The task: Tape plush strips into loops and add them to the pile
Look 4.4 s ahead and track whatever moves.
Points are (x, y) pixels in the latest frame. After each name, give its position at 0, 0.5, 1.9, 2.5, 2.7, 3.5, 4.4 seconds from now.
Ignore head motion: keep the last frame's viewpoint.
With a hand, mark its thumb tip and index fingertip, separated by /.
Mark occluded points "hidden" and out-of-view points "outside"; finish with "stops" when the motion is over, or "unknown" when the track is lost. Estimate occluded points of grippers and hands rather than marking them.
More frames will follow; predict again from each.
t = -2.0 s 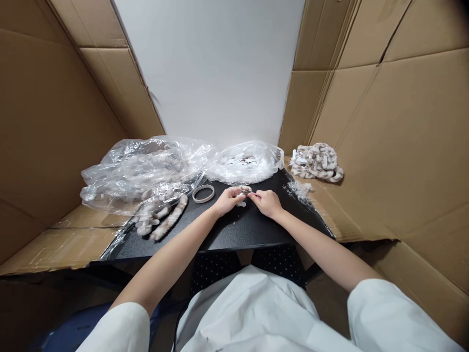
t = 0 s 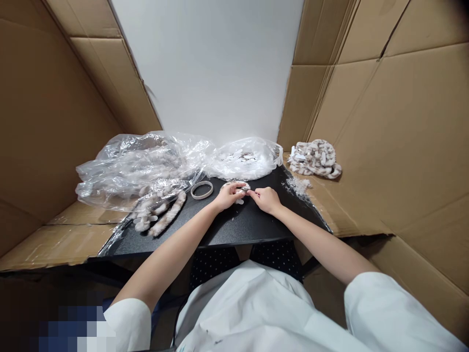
pink thread snips: (251, 193) (250, 193) (250, 192) (251, 192) (251, 192) (252, 192) (257, 183)
right hand: (248, 192)/(255, 201) (247, 191)/(253, 200) (249, 190)/(255, 201) (248, 191)/(255, 201) (248, 190)/(254, 200) (247, 191)/(253, 200) (257, 182)/(261, 195)

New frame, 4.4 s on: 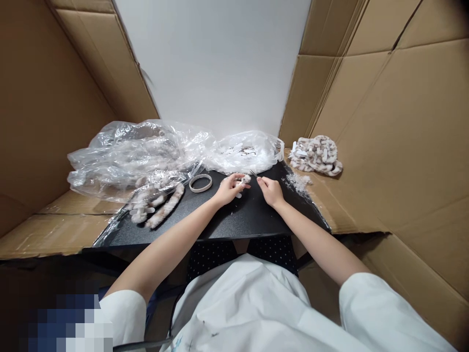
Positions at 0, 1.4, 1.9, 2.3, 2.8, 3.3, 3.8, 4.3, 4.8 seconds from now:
small white and brown plush loop: (243, 179) (241, 178) (240, 176) (239, 176) (240, 178) (241, 180) (228, 153) (226, 149) (308, 115)
pink thread snips: (257, 178) (257, 182) (255, 185) (254, 184) (253, 185) (266, 175) (246, 179) (254, 179) (343, 180)
left hand: (248, 184)/(245, 178) (245, 180)/(246, 177) (246, 185)/(246, 179) (246, 184)/(245, 178) (247, 185)/(246, 180) (245, 179)/(243, 175) (230, 136)/(229, 141) (233, 136)/(229, 137) (306, 127)/(314, 123)
right hand: (257, 176)/(261, 190) (255, 182)/(263, 194) (249, 185)/(257, 192) (249, 183)/(256, 195) (248, 184)/(256, 197) (261, 174)/(268, 185) (240, 187)/(240, 183) (254, 183)/(254, 185) (331, 181)/(328, 185)

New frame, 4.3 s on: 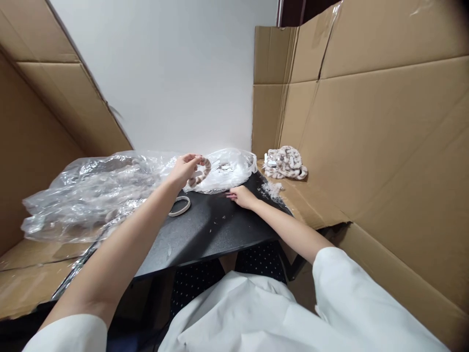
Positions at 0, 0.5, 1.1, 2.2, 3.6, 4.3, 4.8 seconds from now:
small white and brown plush loop: (199, 170) (269, 132) hidden hidden hidden hidden hidden
pink thread snips: (231, 194) (306, 184) (300, 180) (306, 193) stops
left hand: (203, 158)/(201, 159) (270, 141)/(275, 138) (217, 179)/(218, 172) (220, 243)/(217, 217) (296, 234)/(307, 213) (235, 203)/(238, 196) (108, 250)/(109, 258)
right hand: (233, 198)/(233, 199) (300, 185)/(299, 189) (299, 182)/(301, 179) (210, 211)/(213, 199) (274, 169)/(273, 160) (264, 185)/(265, 178) (212, 212)/(208, 210)

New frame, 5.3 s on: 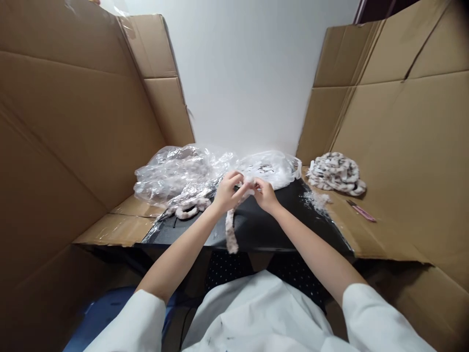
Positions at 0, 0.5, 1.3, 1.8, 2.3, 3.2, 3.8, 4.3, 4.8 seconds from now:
long white and brown plush strip: (230, 219) (241, 215) (243, 218) (267, 188) (266, 178) (258, 216) stops
left hand: (248, 184)/(245, 187) (259, 186)/(260, 188) (258, 189)/(258, 189) (229, 174)/(231, 176) (229, 175)/(229, 177) (253, 186)/(253, 187) (257, 192)/(255, 187) stops
right hand: (246, 185)/(245, 188) (257, 188)/(256, 194) (259, 184)/(263, 198) (269, 186)/(264, 183) (308, 170)/(302, 175) (251, 198)/(255, 193) (257, 190)/(259, 191) (268, 179)/(266, 186) (259, 188)/(263, 188)

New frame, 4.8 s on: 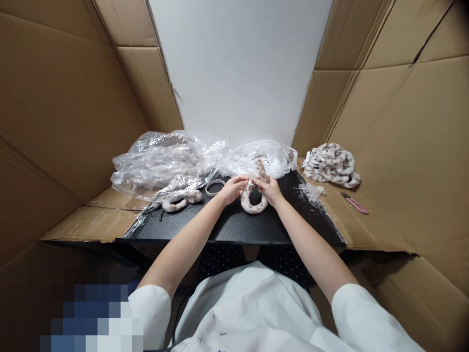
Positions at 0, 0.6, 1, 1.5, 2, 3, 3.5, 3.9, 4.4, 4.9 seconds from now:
pink thread snips: (355, 203) (355, 203) (355, 203) (355, 203) (355, 203) (353, 192) (260, 184) stops
right hand: (253, 180)/(257, 180) (249, 187)/(252, 182) (249, 184)/(252, 182) (268, 168)/(259, 177) (257, 177)/(261, 185) (352, 191)/(351, 189) (256, 187)/(258, 188) stops

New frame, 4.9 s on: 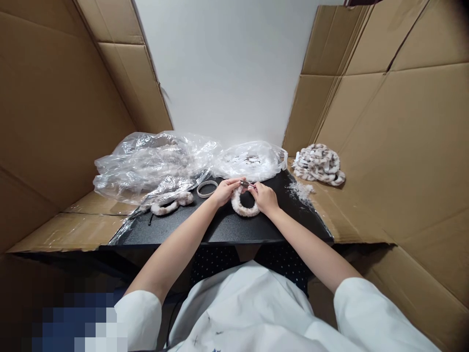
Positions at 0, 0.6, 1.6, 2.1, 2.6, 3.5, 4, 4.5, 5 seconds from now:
pink thread snips: (251, 185) (251, 186) (253, 191) (253, 191) (254, 192) (254, 193) (255, 192) (263, 183) (339, 196)
left hand: (244, 184)/(246, 179) (245, 187)/(247, 180) (247, 191)/(248, 185) (247, 192)/(248, 188) (247, 192)/(247, 188) (248, 194)/(248, 189) (247, 190)/(248, 188) (248, 192)/(248, 185) (244, 193)/(243, 179)
right hand: (249, 188)/(252, 190) (248, 189)/(254, 190) (249, 192)/(254, 194) (248, 192)/(253, 193) (249, 193)/(255, 195) (250, 193)/(255, 195) (250, 191)/(255, 198) (260, 183)/(261, 189) (330, 194)/(335, 197)

